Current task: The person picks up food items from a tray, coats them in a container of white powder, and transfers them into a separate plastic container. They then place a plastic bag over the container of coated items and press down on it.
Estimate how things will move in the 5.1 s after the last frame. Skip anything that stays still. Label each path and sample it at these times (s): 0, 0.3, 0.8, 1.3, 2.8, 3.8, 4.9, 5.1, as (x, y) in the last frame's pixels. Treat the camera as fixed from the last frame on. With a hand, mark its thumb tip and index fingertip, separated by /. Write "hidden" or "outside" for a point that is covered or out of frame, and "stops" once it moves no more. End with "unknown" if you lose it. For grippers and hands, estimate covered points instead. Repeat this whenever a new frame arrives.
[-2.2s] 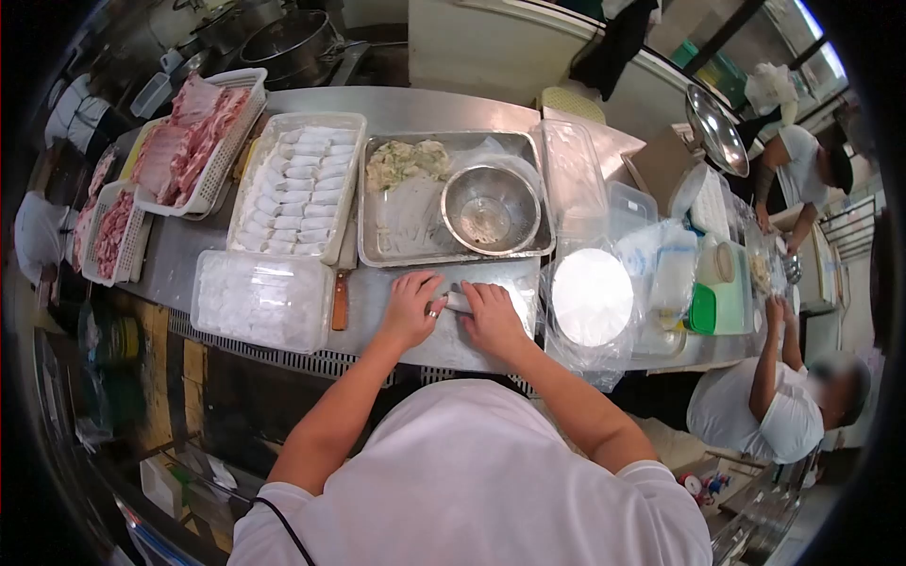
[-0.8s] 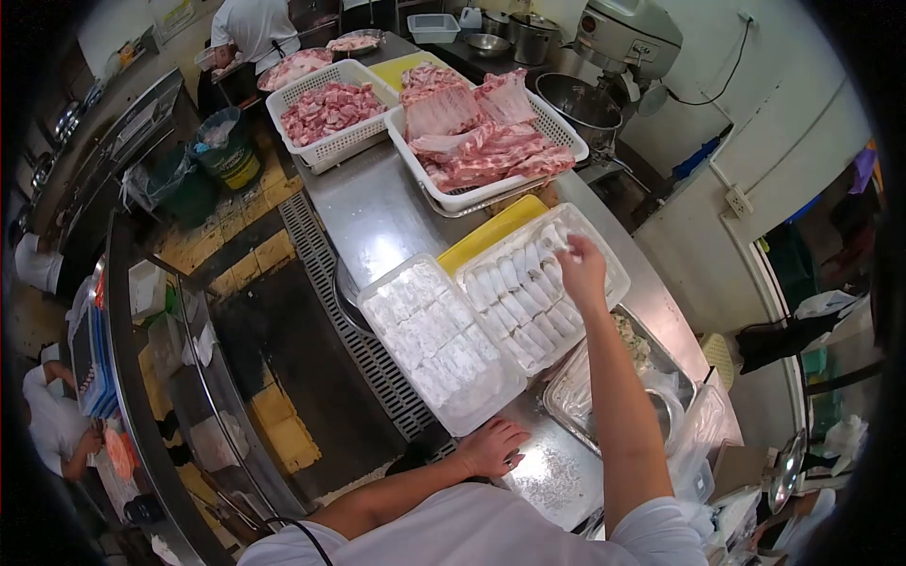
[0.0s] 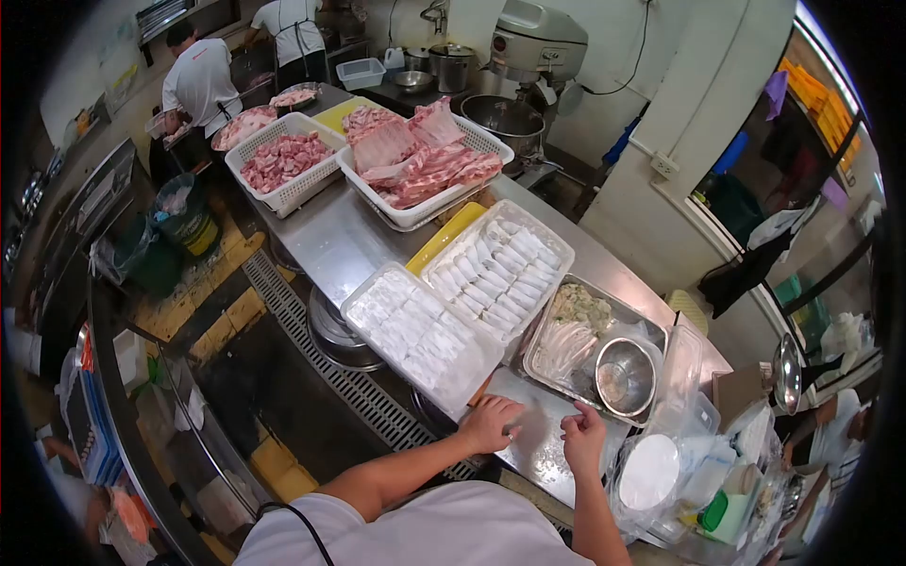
clear plastic container: (681, 371) (681, 371) (681, 371) (681, 371) (681, 371) (681, 371) (709, 354) (715, 360)
left hand: (518, 429)/(522, 407) (523, 447)/(528, 424) (533, 455)/(535, 432) (531, 469)/(526, 444) (560, 471)/(560, 449) (669, 435)/(673, 428) (605, 469)/(605, 455) (596, 471)/(597, 456)
right hand: (566, 419)/(573, 405) (577, 429)/(586, 416) (581, 427)/(589, 408) (584, 438)/(589, 415) (586, 449)/(586, 440) (644, 506)/(645, 502) (720, 370)/(717, 370) (724, 370)/(721, 368)

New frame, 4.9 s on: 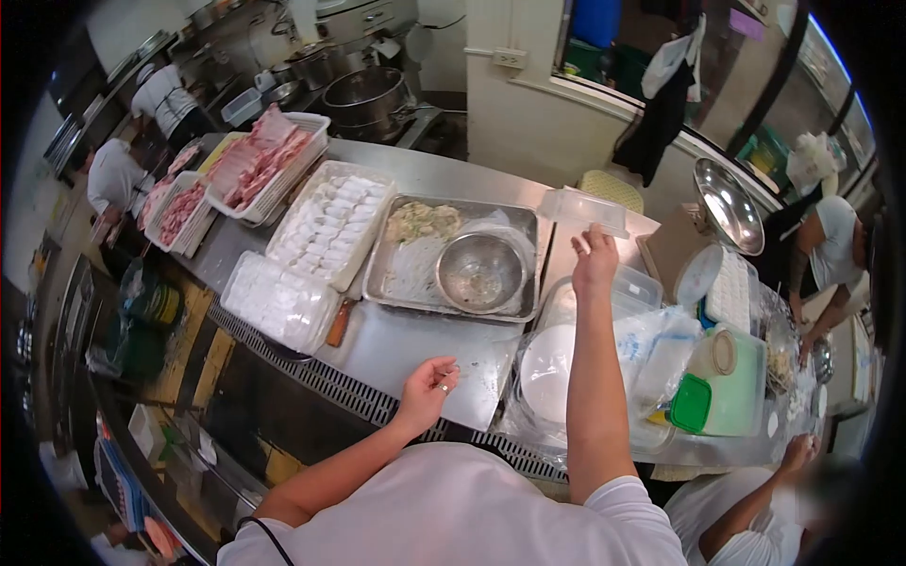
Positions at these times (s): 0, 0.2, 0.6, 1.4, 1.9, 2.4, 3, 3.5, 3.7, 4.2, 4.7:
clear plastic container: (583, 212) (586, 215) (512, 231) (397, 406) (279, 305) (265, 294) stops
left hand: (455, 376)/(454, 361) (443, 380)/(442, 364) (380, 396)/(385, 383) (358, 415)/(373, 426) (248, 364)/(257, 359) (203, 297)/(197, 289) (216, 285)/(217, 276) (215, 296)/(217, 292) stops
right hand: (595, 224)/(593, 226) (589, 220)/(588, 220) (520, 264)/(515, 247) (433, 467)/(436, 448) (318, 378)/(311, 376) (300, 322)/(279, 311) (324, 255)/(336, 248) (314, 264)/(333, 251) (313, 266)/(332, 253) (315, 249)/(332, 236) (324, 255)/(338, 248)

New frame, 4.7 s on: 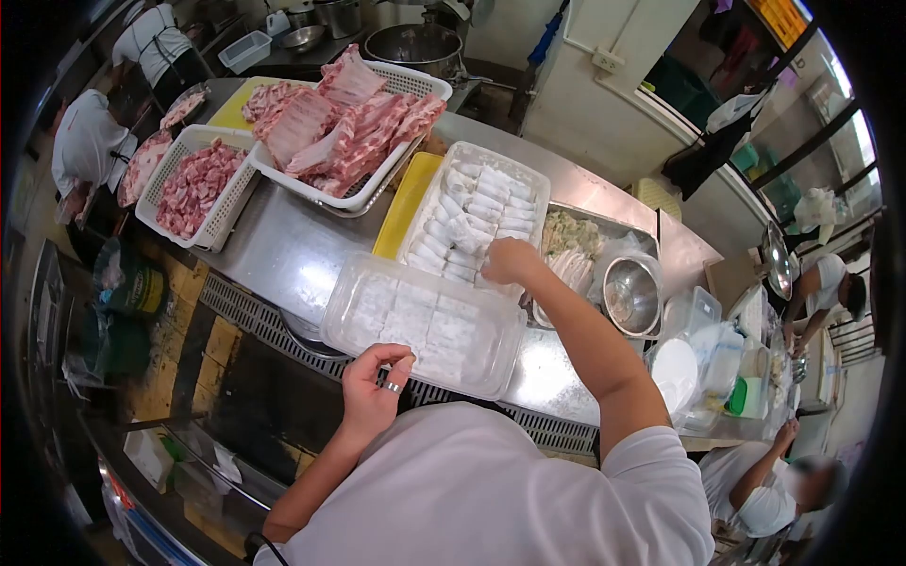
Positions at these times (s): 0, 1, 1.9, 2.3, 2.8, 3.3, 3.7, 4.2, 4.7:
left hand: (405, 362)/(406, 353) (399, 347)/(397, 341) (374, 328)/(372, 321) (321, 308)/(317, 299) (311, 305)/(303, 290) (320, 297)/(310, 278) (318, 307)/(307, 286) (323, 301)/(313, 275) (294, 304)/(285, 283)
right hand: (490, 272)/(500, 262) (485, 256)/(492, 254) (488, 233)/(494, 228) (464, 214)/(468, 218) (382, 297)/(383, 288) (467, 244)/(466, 233) (488, 265)/(493, 257) (445, 309)/(447, 302) (380, 294)/(369, 278)

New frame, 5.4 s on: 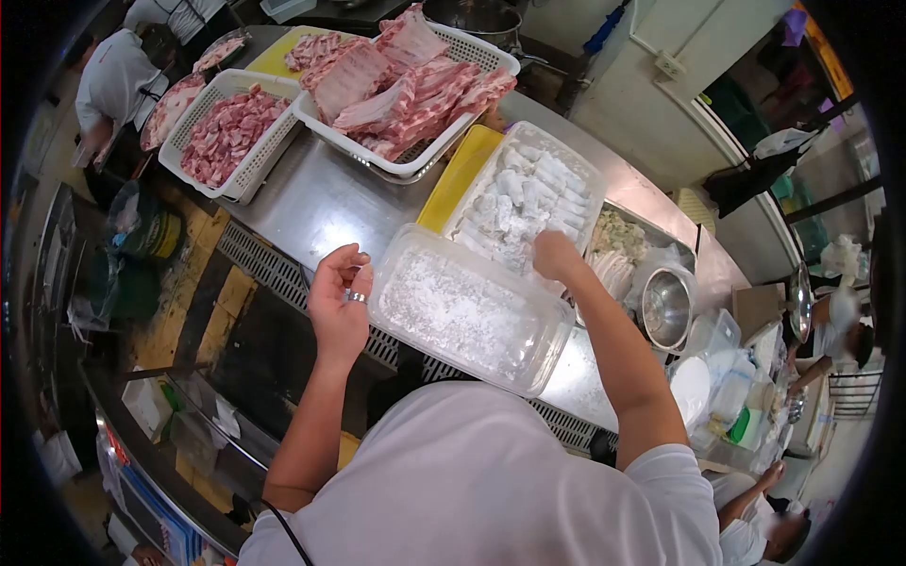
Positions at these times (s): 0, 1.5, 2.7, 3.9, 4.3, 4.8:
left hand: (366, 270)/(357, 246) (425, 310)/(420, 287) (439, 312)/(435, 292) (442, 311)/(438, 290) (449, 308)/(446, 291) (439, 308)/(437, 293)
right hand: (532, 262)/(541, 255) (508, 243)/(514, 239) (521, 240)/(530, 231) (529, 263)/(541, 256) (519, 250)/(527, 245) (542, 254)/(548, 250)

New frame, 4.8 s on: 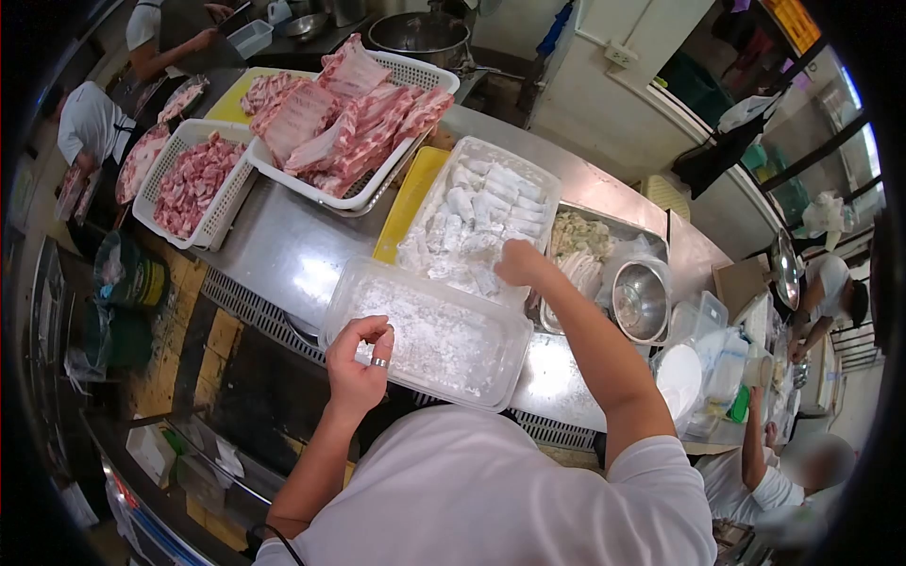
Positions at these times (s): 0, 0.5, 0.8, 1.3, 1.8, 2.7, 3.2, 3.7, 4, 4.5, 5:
pair of floured white rolls: (490, 275) (483, 267) (498, 248) (358, 333) (354, 336) hidden hidden hidden hidden hidden hidden
left hand: (387, 335)/(384, 322) (358, 330)/(353, 317) (322, 318)/(316, 303) (300, 318)/(293, 304) (303, 319)/(297, 308) (360, 334)/(354, 318) (357, 337)/(350, 320) (357, 333)/(351, 318) (350, 336)/(344, 323) stops
right hand: (499, 266)/(506, 262) (487, 274)/(493, 263) (499, 262)/(498, 248) (385, 359)/(362, 338) (383, 350)/(364, 321) (495, 267)/(498, 265) (468, 266)/(482, 258) (477, 275)/(487, 261) (497, 278)/(496, 268) (473, 269)/(492, 260) (483, 276)/(489, 259)

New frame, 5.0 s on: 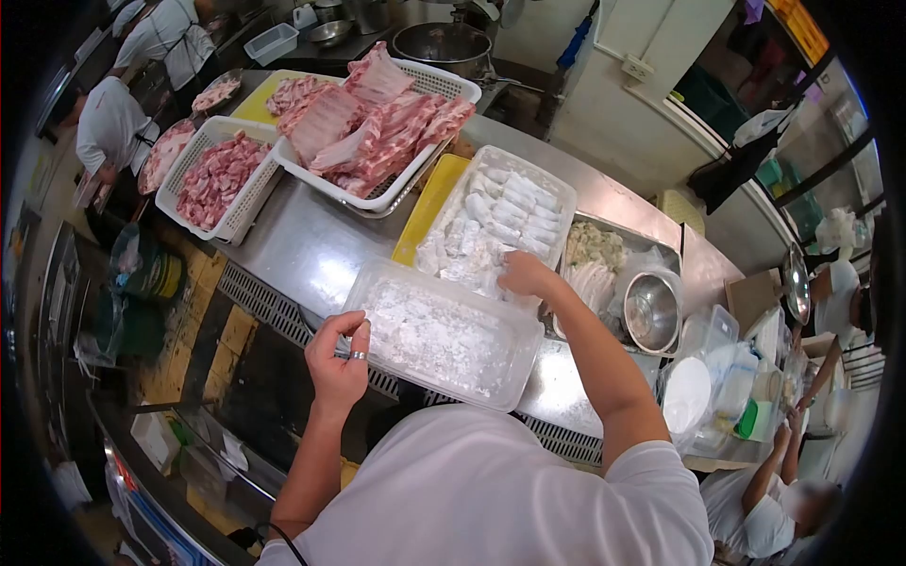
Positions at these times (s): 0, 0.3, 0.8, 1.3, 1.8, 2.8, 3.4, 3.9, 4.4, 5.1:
pair of floured white rolls: (498, 275) (520, 243) (389, 300) stops
white wrapped roll: hidden hidden hidden hidden (492, 267) (515, 243) (394, 280) stops
left hand: (363, 327)/(359, 317) (343, 318)/(339, 308) (314, 323)/(309, 313) (321, 325)/(318, 313) (353, 325)/(349, 315) (347, 325)/(342, 314) (320, 315)/(317, 304) (330, 306)/(328, 293) (388, 325)/(387, 313) (387, 311)/(385, 300)
right hand: (498, 281)/(505, 265) (523, 253)/(522, 238) (405, 320)/(390, 303) (402, 320)/(391, 302) (495, 271)/(500, 256) (512, 253)/(518, 244) (409, 317)/(400, 300) (420, 307)/(421, 290) (530, 247)/(534, 239) (485, 266)/(502, 258)

